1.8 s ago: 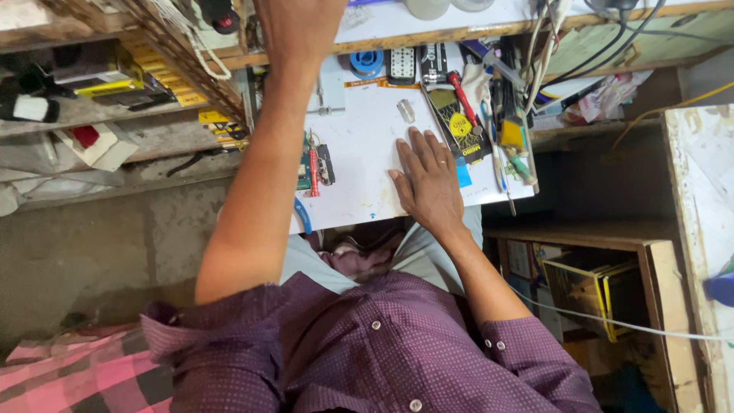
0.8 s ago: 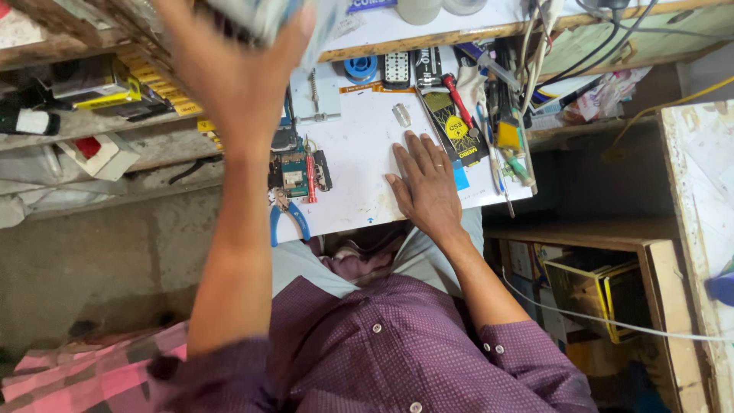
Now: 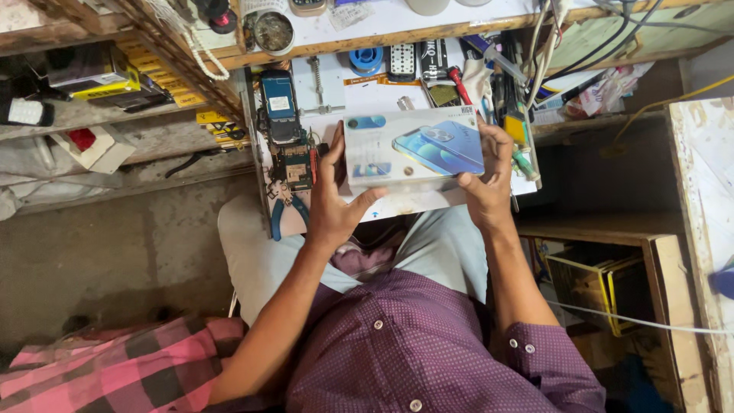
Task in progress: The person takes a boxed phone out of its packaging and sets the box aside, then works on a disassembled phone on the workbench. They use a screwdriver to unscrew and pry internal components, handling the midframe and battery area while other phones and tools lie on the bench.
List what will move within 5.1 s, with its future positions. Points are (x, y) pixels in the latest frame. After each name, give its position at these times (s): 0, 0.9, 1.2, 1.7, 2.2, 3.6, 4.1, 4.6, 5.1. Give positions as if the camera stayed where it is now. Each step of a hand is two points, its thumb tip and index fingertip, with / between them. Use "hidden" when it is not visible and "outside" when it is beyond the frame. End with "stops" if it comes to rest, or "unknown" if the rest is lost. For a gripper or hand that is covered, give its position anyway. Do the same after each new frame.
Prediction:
cardboard phone box: (411, 149) (410, 159) (401, 148) (398, 149) (396, 166) (325, 213) (323, 214) (318, 216) (304, 211)
black phone midframe: hidden (400, 164) (400, 164) (400, 164) (398, 166) (324, 209) (326, 211) (335, 214) (432, 166)
black phone back cover: hidden hidden hidden hidden hidden hidden hidden (333, 215) (304, 203)
left hand: (387, 192)/(341, 133) (381, 180)/(346, 128) (367, 147)/(345, 90) (353, 124)/(328, 94) (346, 155)/(345, 147) (336, 265)/(329, 259) (336, 265)/(331, 266) (329, 261)/(325, 262) (309, 264)/(309, 267)
right hand: (460, 179)/(482, 130) (450, 181)/(469, 128) (432, 171)/(454, 120) (446, 159)/(462, 116) (488, 115)/(476, 106) (347, 215)/(361, 206) (351, 209)/(359, 205) (376, 202)/(374, 199) (475, 168)/(469, 164)

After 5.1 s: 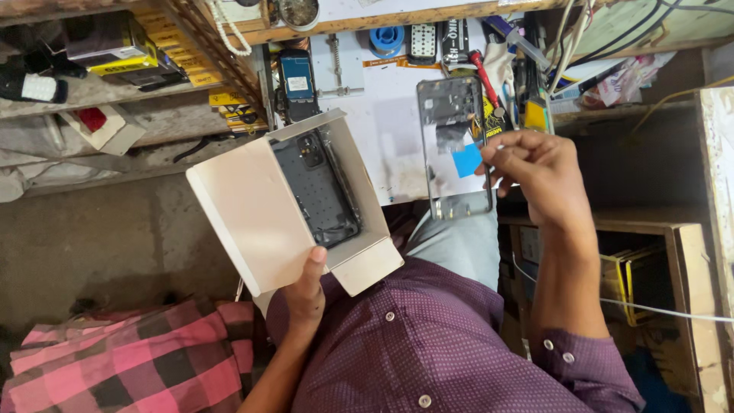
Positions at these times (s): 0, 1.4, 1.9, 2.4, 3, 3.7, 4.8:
cardboard phone box: (315, 197) (321, 204) (318, 201) (321, 202) (317, 196) (283, 198) (326, 197)
black phone midframe: (454, 148) (427, 138) stops
black phone back cover: (315, 189) (329, 195) (326, 191) (331, 193) (371, 180) (394, 148) (381, 136)
opened phone with exposed battery: hidden hidden hidden hidden (325, 187) (294, 186) (339, 187)
clear plastic sleeve: hidden hidden hidden hidden (325, 187) (294, 186) (338, 185)
left hand: (319, 250)/(318, 254) (336, 252)/(334, 255) (335, 252)/(334, 256) (337, 251)/(334, 252) (333, 243)/(332, 246) (289, 250)/(286, 240) (335, 249)/(331, 239)
right hand: (491, 155)/(486, 152) (352, 215)/(343, 187) (360, 225)/(340, 186) (345, 222)/(334, 193) (402, 205)/(390, 181) (412, 171)/(408, 150) (341, 170)/(356, 139)

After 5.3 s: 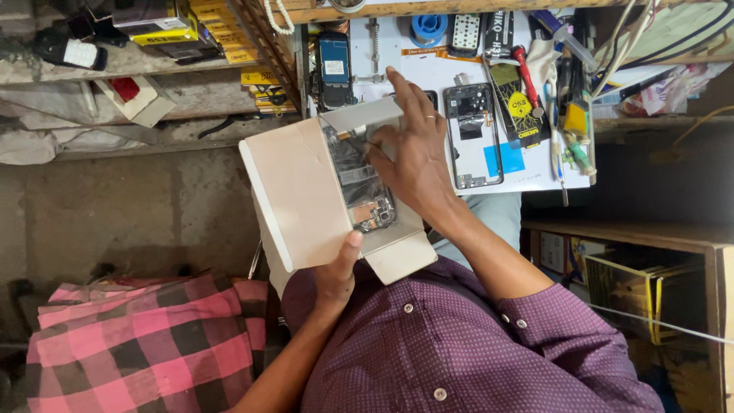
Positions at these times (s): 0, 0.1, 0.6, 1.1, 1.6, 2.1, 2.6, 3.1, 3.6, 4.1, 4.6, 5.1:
cardboard phone box: (347, 186) (346, 185) (351, 190) (347, 189) (346, 187) (349, 190) (352, 189) (345, 186) (350, 186) (345, 176) (351, 185) (294, 185)
opened phone with exposed battery: (361, 178) (361, 178) (366, 190) (364, 189) (359, 184) (362, 188) (364, 190) (353, 189) (363, 189) (434, 149) (506, 124) (474, 136)
clear plastic sleeve: (361, 176) (361, 175) (366, 185) (364, 180) (359, 175) (358, 177) (359, 180) (350, 182) (363, 184) (434, 142) (510, 119) (476, 129)
left hand: (355, 236)/(350, 230) (355, 233)/(350, 233) (362, 236)/(355, 239) (358, 234)/(355, 235) (360, 238)/(354, 231) (363, 238)/(354, 231) (365, 235)/(359, 219) (355, 232)/(354, 236) (357, 234)/(353, 232) (349, 232)/(347, 234) (347, 241)/(345, 226) (302, 242)/(287, 215)
right hand: (372, 154)/(376, 143) (371, 160)/(376, 149) (373, 169)/(380, 157) (370, 169)/(376, 158) (375, 182)/(374, 142) (384, 162)/(380, 159) (377, 163)/(376, 165) (359, 156)/(363, 147) (361, 187)/(356, 122) (460, 141)/(450, 74) (534, 119)/(538, 58) (495, 130)/(505, 80)

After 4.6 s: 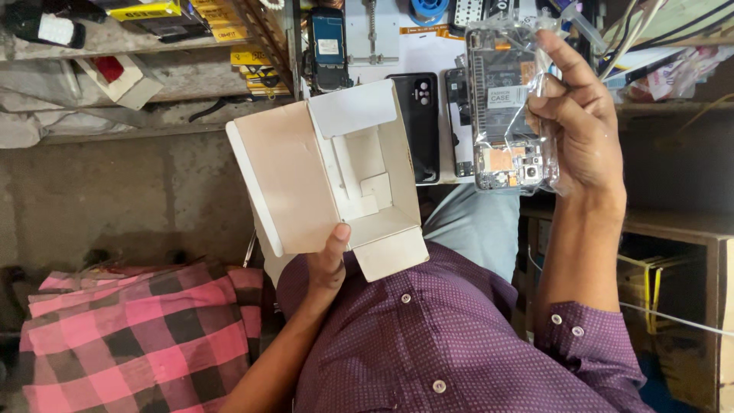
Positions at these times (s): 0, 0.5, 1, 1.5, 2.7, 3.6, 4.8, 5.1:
cardboard phone box: (347, 172) (289, 172) (215, 185) (183, 177) (167, 79) stops
opened phone with exposed battery: (508, 109) (474, 121) (412, 135) (415, 137) (412, 147) (418, 117) (437, 125) (425, 134)
clear plastic sleeve: (513, 103) (477, 114) (415, 133) (418, 135) (415, 145) (423, 113) (450, 122) (457, 122)
left hand: (343, 228)/(341, 213) (297, 230)/(282, 202) (223, 241)/(237, 208) (178, 186)/(187, 188) (171, 78)/(186, 75) (359, 168)/(329, 135) (369, 136)/(380, 134) (374, 142)/(382, 140)
right hand: (537, 103)/(544, 38) (496, 115)/(508, 62) (428, 137)/(429, 88) (431, 138)/(434, 88) (431, 151)/(435, 104) (435, 128)/(502, 75) (517, 100)/(510, 98) (523, 96)/(519, 97)

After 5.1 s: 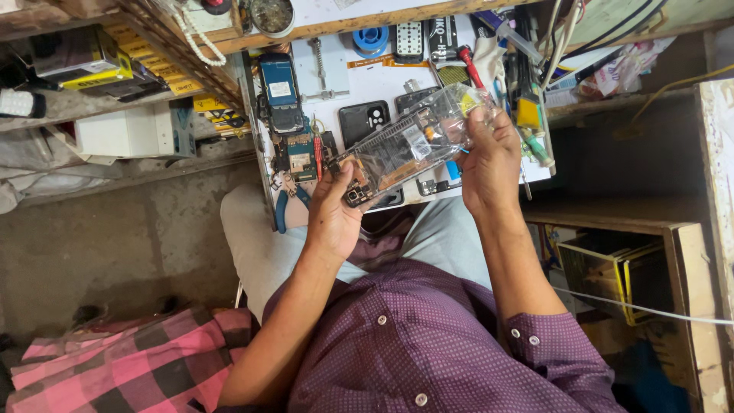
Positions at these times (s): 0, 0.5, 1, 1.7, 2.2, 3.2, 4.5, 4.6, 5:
opened phone with exposed battery: (392, 155) (384, 160) (376, 163) (357, 164) (357, 164) (387, 154) (397, 123) stops
clear plastic sleeve: (420, 140) (437, 132) (472, 118) (582, 113) (597, 130) hidden hidden hidden hidden
left hand: (344, 169)/(351, 165) (358, 175)/(361, 158) (347, 172)/(353, 162) (329, 174)/(334, 167) (329, 173)/(334, 163) (351, 110)/(363, 123) (383, 115)/(375, 88) (383, 117)/(375, 89) (385, 126)/(369, 85)
right hand: (477, 109)/(474, 110) (505, 100)/(497, 101) (535, 99)/(525, 97) (618, 138)/(647, 131) (590, 154)/(575, 146) (426, 156)/(421, 127) (405, 151)/(413, 127) stops

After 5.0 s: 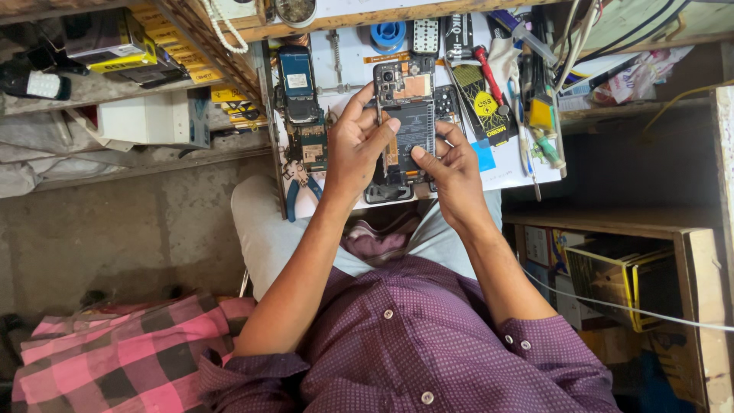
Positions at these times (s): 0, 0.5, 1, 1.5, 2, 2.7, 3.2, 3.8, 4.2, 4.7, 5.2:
opened phone with exposed battery: (407, 122) (403, 129) (378, 121) (374, 123) (373, 126) (385, 136) (345, 144) (347, 156) (360, 161) (364, 162) (376, 150)
thin metal screwdriver: (531, 161) (531, 161) (531, 161) (531, 161) (531, 161) (531, 161) (531, 161) (531, 161) (531, 161) (546, 171) (561, 139)
left hand: (397, 123)/(383, 82) (398, 126)/(366, 71) (368, 105)/(378, 68) (340, 100)/(399, 74) (336, 107)/(395, 79) (383, 129)/(336, 86) (345, 145)/(341, 120) (352, 156)/(338, 130) (365, 163)/(353, 134) (368, 163)/(357, 134) (385, 152)/(373, 132)
right hand: (415, 150)/(424, 125) (414, 153)/(421, 125) (395, 171)/(402, 127) (421, 155)/(430, 118) (421, 160)/(433, 123) (400, 177)/(405, 139) (398, 187)/(390, 170) (536, 186)/(555, 183) (528, 194)/(542, 181) (557, 205)/(566, 184) (488, 185)/(502, 174)

